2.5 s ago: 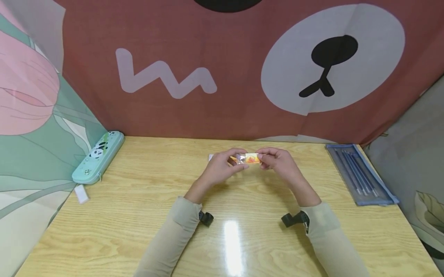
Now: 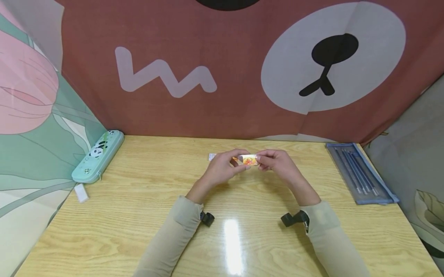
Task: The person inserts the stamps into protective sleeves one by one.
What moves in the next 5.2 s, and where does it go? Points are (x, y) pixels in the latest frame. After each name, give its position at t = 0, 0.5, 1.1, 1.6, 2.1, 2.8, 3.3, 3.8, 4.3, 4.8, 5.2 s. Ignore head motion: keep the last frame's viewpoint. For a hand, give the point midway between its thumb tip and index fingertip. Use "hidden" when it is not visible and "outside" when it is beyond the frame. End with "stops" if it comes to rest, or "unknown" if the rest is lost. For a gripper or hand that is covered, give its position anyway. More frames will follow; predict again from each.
yellow and orange stamp: (250, 160) (249, 160) (249, 160) (250, 159) (250, 160) (249, 160) (249, 159) (252, 158) (254, 151) (255, 153) (252, 155)
clear plastic sleeve: (246, 159) (246, 159) (247, 160) (248, 159) (249, 160) (249, 160) (248, 159) (251, 158) (253, 151) (254, 153) (251, 155)
left hand: (252, 161) (253, 161) (253, 161) (253, 160) (252, 161) (253, 161) (252, 161) (254, 158) stops
right hand: (258, 157) (257, 158) (257, 158) (257, 158) (258, 157) (256, 157) (257, 157) (267, 149) (286, 149) (294, 159) (295, 166)

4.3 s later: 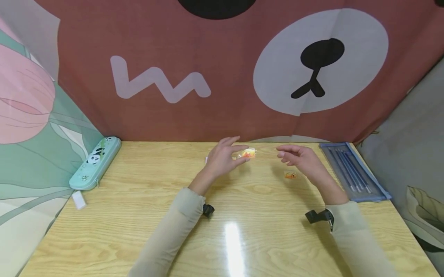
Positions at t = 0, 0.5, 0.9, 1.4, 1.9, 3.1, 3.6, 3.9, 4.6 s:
yellow and orange stamp: (289, 175) (289, 175) (289, 175) (289, 175) (290, 174) (289, 176) (293, 166) (296, 158) (294, 152)
left hand: (251, 153) (251, 155) (249, 156) (251, 156) (251, 160) (261, 147) (271, 152) (272, 153) (285, 160)
right hand: (280, 150) (289, 159) (290, 166) (293, 174) (293, 175) (294, 177) (298, 167) (298, 161) (300, 152)

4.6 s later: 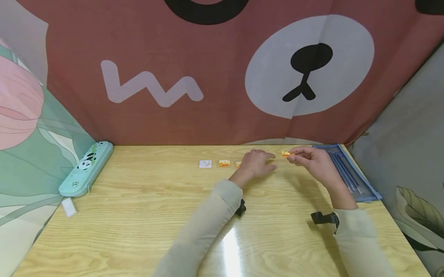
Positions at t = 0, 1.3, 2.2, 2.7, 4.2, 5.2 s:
yellow and orange stamp: (287, 154) (285, 153) (287, 154) (286, 154) (278, 151) (255, 152)
clear plastic sleeve: hidden hidden hidden (270, 167) (243, 146) (231, 148)
left hand: (278, 162) (267, 173) (270, 167) (270, 168) (243, 149) (229, 147)
right hand: (292, 154) (292, 149) (294, 151) (293, 151) (285, 148) (261, 148)

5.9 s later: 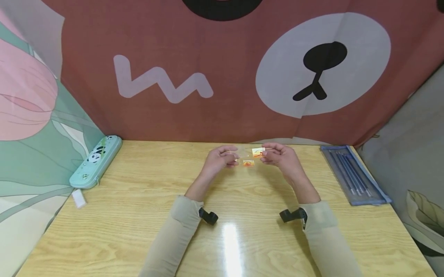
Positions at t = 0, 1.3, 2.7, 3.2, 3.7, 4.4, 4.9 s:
right hand: (264, 150) (263, 152) (262, 152) (261, 154) (260, 156) stops

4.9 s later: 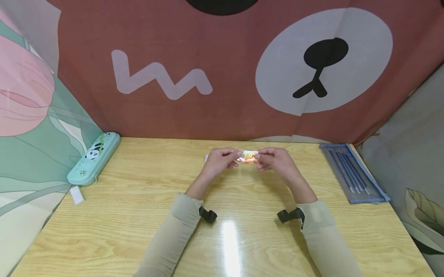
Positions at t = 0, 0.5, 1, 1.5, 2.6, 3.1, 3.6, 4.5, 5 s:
left hand: (244, 154) (244, 152) (243, 145) (247, 153) (248, 155) stops

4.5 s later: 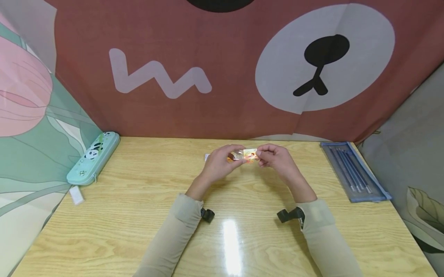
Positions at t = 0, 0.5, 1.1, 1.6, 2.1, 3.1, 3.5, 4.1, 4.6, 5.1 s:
yellow and orange stamp: (250, 154) (250, 154) (250, 154) (251, 154) (252, 153) (249, 156) (248, 156) (247, 157) (253, 155) (270, 157)
clear plastic sleeve: (239, 155) (239, 154) (239, 155) (240, 155) (241, 154) (242, 156) (243, 156) (246, 157) (251, 155) (268, 157)
right hand: (258, 152) (259, 153) (259, 152) (259, 152) (259, 152) (256, 155) (256, 155) (256, 156) (262, 153) (278, 155)

